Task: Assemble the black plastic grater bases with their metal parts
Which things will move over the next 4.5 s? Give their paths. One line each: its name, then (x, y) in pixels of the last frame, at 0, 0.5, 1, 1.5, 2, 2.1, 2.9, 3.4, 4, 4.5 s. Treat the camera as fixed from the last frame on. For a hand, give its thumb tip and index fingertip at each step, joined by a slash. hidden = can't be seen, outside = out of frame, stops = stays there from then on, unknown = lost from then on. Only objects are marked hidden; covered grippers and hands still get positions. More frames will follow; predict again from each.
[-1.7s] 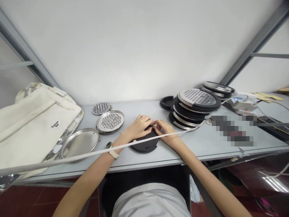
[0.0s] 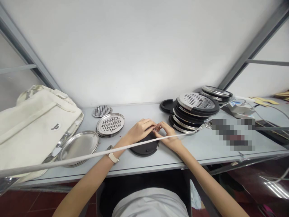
left hand: (154, 128)/(157, 127) (153, 128)/(155, 128) (152, 128)/(157, 128) (151, 125)/(154, 125) (150, 126)/(151, 127) (150, 126)/(151, 128) (150, 126)/(152, 127) (150, 126)/(153, 127) (154, 130)/(151, 130) (153, 130)/(151, 130)
right hand: (155, 132)/(156, 131) (155, 130)/(157, 132) (159, 127)/(158, 131) (159, 127)/(160, 132) (156, 128)/(160, 133) stops

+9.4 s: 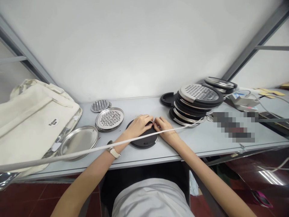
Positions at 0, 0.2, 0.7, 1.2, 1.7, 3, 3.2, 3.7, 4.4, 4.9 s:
black round grater base: (143, 133) (142, 133) (141, 131) (141, 130) (140, 127) stops
small metal ring clip: (153, 122) (153, 122) (153, 120) (152, 119) (150, 116) stops
left hand: (152, 124)/(152, 124) (153, 124)/(152, 125) (152, 124)/(153, 123) (152, 122)/(154, 120) (149, 118)/(150, 114) (149, 118)/(152, 118) (150, 118)/(152, 119) (148, 118)/(147, 115) stops
right hand: (154, 124)/(154, 126) (154, 124)/(154, 126) (153, 124)/(154, 126) (154, 122)/(155, 125) (152, 118)/(152, 119) stops

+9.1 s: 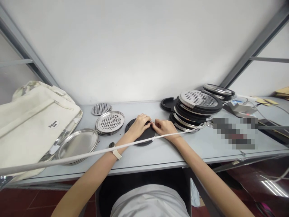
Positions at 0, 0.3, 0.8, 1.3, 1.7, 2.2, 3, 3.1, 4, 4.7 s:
right hand: (152, 124)/(157, 128) (154, 122)/(157, 126) (153, 124)/(152, 124) (153, 124)/(153, 124) (152, 123)/(153, 124) (153, 124)/(152, 124) (152, 124)/(152, 123) (152, 124)/(152, 124) stops

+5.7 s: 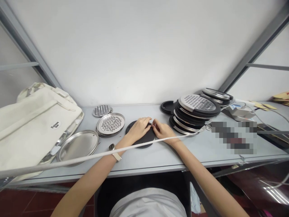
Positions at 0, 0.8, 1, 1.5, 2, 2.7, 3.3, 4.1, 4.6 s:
left hand: (151, 125)/(153, 122) (150, 124)/(152, 127) (150, 123)/(152, 125) (147, 121)/(151, 122) (143, 122)/(145, 123) (142, 123)/(144, 125) (148, 127)/(152, 123) (149, 125)/(153, 122) (149, 126)/(152, 121)

